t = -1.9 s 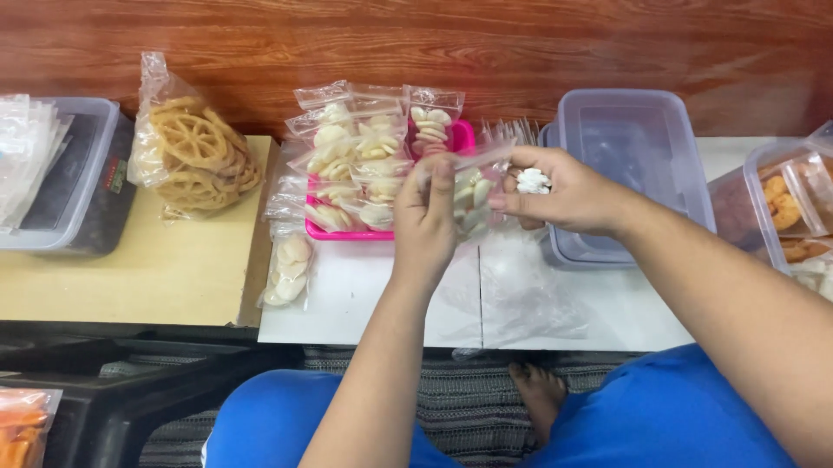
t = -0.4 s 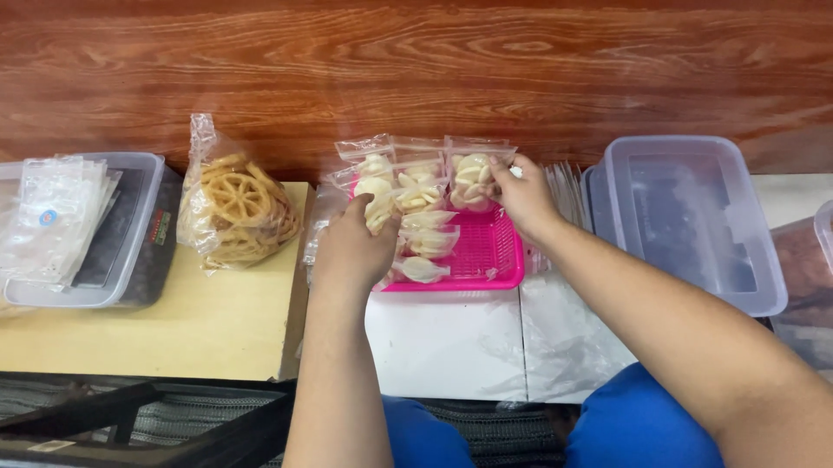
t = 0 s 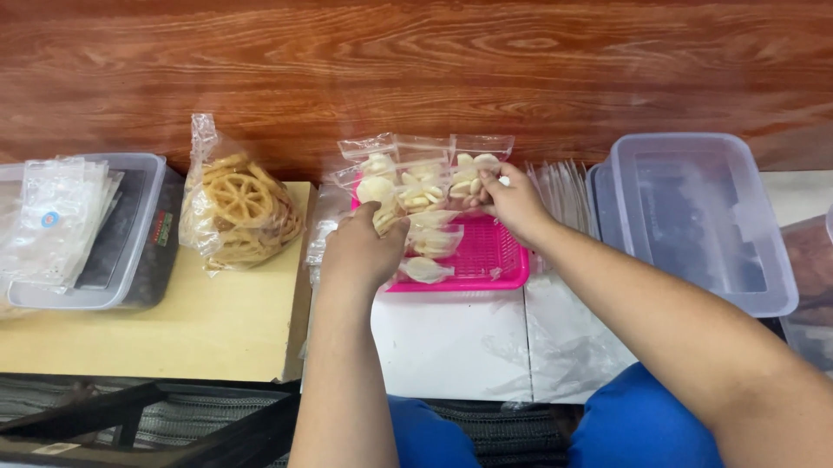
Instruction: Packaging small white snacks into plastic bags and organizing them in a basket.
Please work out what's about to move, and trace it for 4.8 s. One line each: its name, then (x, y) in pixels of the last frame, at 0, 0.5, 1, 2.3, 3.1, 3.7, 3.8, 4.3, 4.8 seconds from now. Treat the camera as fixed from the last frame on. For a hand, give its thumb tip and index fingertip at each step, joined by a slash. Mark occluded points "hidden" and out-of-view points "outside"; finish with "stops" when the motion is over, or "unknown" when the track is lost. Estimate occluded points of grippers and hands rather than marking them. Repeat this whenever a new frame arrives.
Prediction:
small clear bag of white round snacks: (333, 321) (333, 321) (333, 321) (308, 336) (415, 309) (592, 285) (614, 280) (594, 281) (597, 295)
crumpled white tissue: (504, 181) (509, 184) (525, 188) hidden hidden (659, 247) (663, 228) (615, 246) (595, 238)
left hand: (404, 226)/(378, 211) (393, 226)/(366, 218) (326, 234)/(311, 227) (283, 321)/(265, 308) (429, 309)/(422, 266) (623, 236)/(602, 227) (640, 212)/(608, 213) (595, 213)/(577, 215) (588, 220)/(585, 220)
right hand: (479, 168)/(477, 170) (487, 173)/(494, 164) (498, 170)/(513, 172) (311, 356)/(338, 361) (454, 332)/(448, 306) (646, 259)/(647, 230) (651, 233)/(649, 213) (625, 259)/(611, 232) (610, 248)/(593, 230)

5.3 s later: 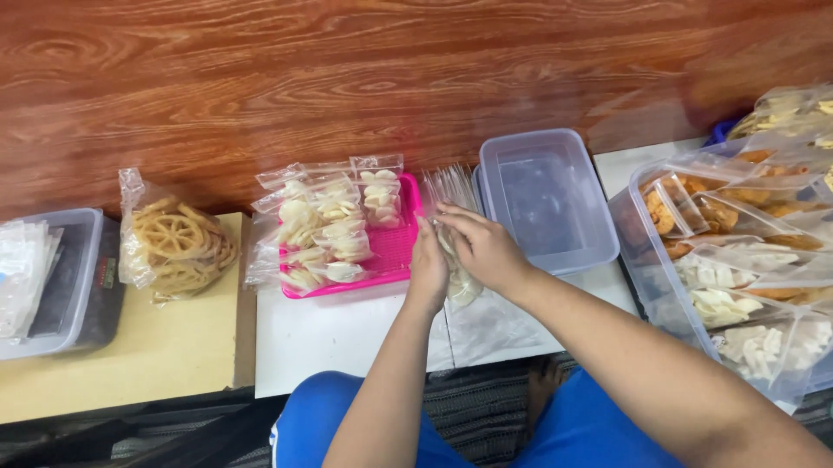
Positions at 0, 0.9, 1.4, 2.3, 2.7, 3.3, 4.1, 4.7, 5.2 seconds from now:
crumpled white tissue: hidden hidden (441, 221) (443, 203) (441, 215) (467, 214) (483, 215) (488, 224) (497, 226)
left hand: (421, 214)/(438, 213) (403, 204)/(433, 197) (425, 205)/(451, 196) (415, 218)/(457, 215) (427, 217)/(454, 218) (441, 215)/(457, 242) (455, 218)/(463, 244) (470, 228)/(468, 244) (473, 242)/(477, 242)
right hand: (451, 227)/(433, 218) (440, 232)/(423, 215) (449, 229)/(443, 222) (446, 212)/(436, 201) (448, 217)/(437, 209) (457, 218)/(451, 208) (467, 222)/(464, 213) (472, 237)/(471, 230) (478, 237)/(469, 239)

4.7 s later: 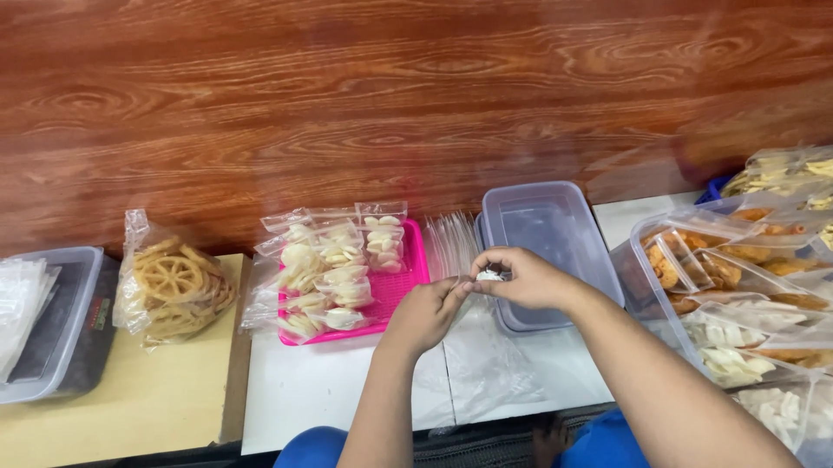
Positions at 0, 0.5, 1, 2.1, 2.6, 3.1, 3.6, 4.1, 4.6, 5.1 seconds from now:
crumpled white tissue: (489, 276) (499, 278) (482, 280) (475, 287) (475, 286) (477, 288) (477, 285) (477, 288) (469, 288) (470, 276)
left hand: (472, 281)/(470, 296) (475, 295)/(478, 294) (474, 293)/(473, 301) (462, 283)/(472, 293) (465, 283)/(472, 296) (454, 278)/(458, 299) (464, 281)/(465, 307) (465, 283)/(469, 306) (470, 295)/(470, 310) (470, 287)/(468, 302)
right hand: (474, 288)/(472, 281) (480, 289)/(471, 291) (474, 286)/(466, 281) (475, 285)/(466, 275) (475, 283)/(469, 274) (478, 289)/(471, 284) (476, 281)/(470, 277) (476, 285)/(470, 278) (476, 289)/(470, 278) (474, 277)/(466, 264)

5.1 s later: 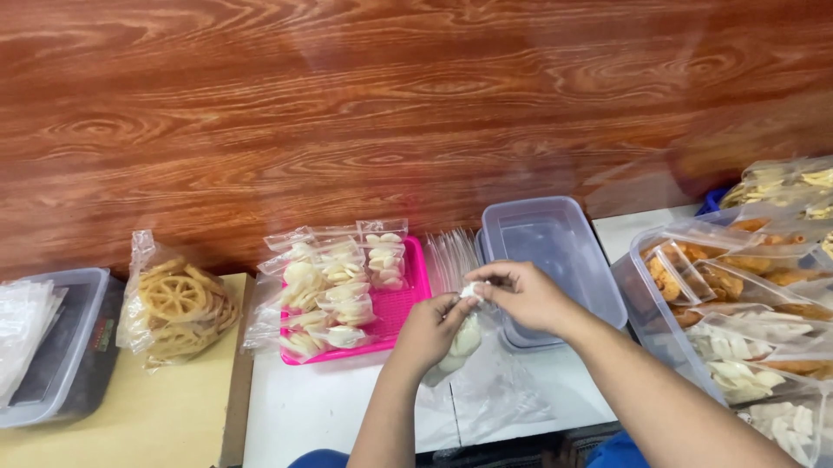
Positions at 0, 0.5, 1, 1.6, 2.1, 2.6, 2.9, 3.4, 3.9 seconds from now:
small clear bag of white round snacks: (462, 338) (451, 333) (439, 319) (419, 300) (410, 302) (420, 303) (441, 314) (426, 309) (410, 294)
crumpled white tissue: (471, 291) (445, 283) (425, 285) (439, 288) (443, 289) (423, 327) (428, 275) (415, 293) (400, 316)
left hand: (471, 302)/(469, 317) (419, 271)/(440, 254) (395, 268)/(405, 248) (364, 277)/(376, 262) (371, 270)/(346, 283) (403, 258)/(381, 252) (404, 263)/(423, 243) (386, 262)/(405, 240) (371, 262)/(392, 238)
right hand: (475, 291)/(467, 279) (449, 307)/(434, 297) (438, 312)/(413, 301) (440, 296)/(434, 285) (438, 301)/(438, 284) (425, 333)/(414, 320) (430, 281)/(426, 268) (422, 300)/(414, 291) (414, 317)/(394, 301)

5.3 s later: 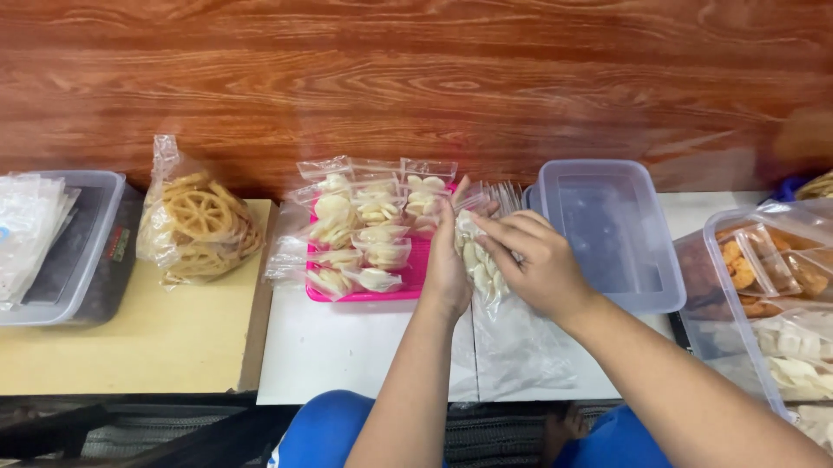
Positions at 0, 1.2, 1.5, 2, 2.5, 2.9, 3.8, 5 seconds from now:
small clear bag of white round snacks: (479, 257) (485, 259) (478, 254) (491, 260) (501, 271) (494, 265) (423, 229) (446, 240)
crumpled white tissue: (467, 222) (487, 237) (483, 235) (484, 218) (488, 222) (488, 225) hidden hidden
left hand: (438, 199)/(461, 181) (443, 197)/(457, 183) (442, 196)/(452, 179) (461, 198)/(476, 179) (470, 195)/(496, 187) (457, 196)/(477, 184) (359, 204)/(398, 171) (347, 232)/(413, 190)
right hand: (479, 239)/(470, 222) (489, 238)/(482, 225) (496, 239)/(476, 220) (494, 228)/(480, 209) (496, 229)/(485, 217) (501, 233)/(488, 225) (469, 262)/(457, 259) (496, 246)/(497, 239)

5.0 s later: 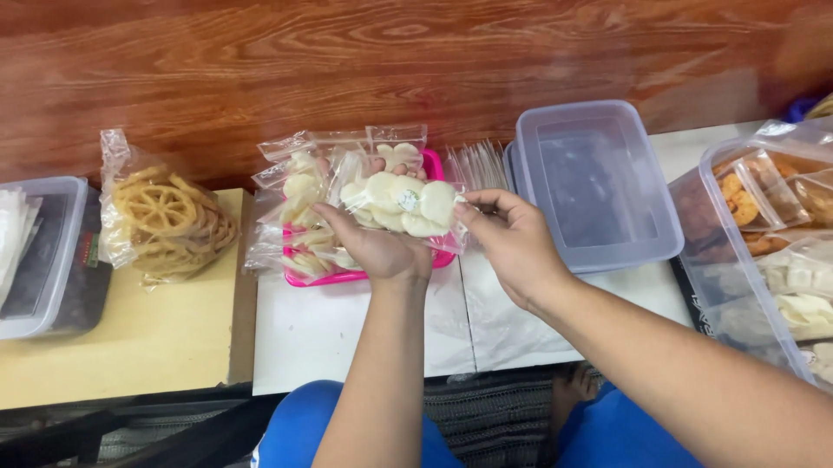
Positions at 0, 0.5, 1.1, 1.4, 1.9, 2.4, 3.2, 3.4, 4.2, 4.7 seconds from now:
small clear bag of white round snacks: (401, 204) (396, 205) (420, 205) (455, 225) (464, 241) (464, 258) (439, 234) (442, 238) (446, 244) (443, 248)
crumpled white tissue: hidden hidden (444, 176) (445, 172) (445, 171) (436, 190) (434, 180) (441, 177) (424, 190) (432, 193)
left hand: (285, 207)/(358, 154) (294, 210)/(352, 162) (354, 180)/(383, 143) (413, 172)/(439, 140) (414, 165)/(469, 158) (429, 171)/(478, 168) (401, 175)/(458, 170) (398, 173)/(463, 170) (407, 178)/(464, 179) (407, 173)/(457, 172)
right hand: (457, 205)/(460, 198) (454, 200)/(454, 195) (447, 187)/(444, 170) (457, 179)/(443, 164) (454, 179)/(439, 172) (446, 202)/(430, 196) (444, 189)/(429, 179) (451, 179)/(436, 169) (434, 194)/(421, 187) (439, 206)/(425, 184)

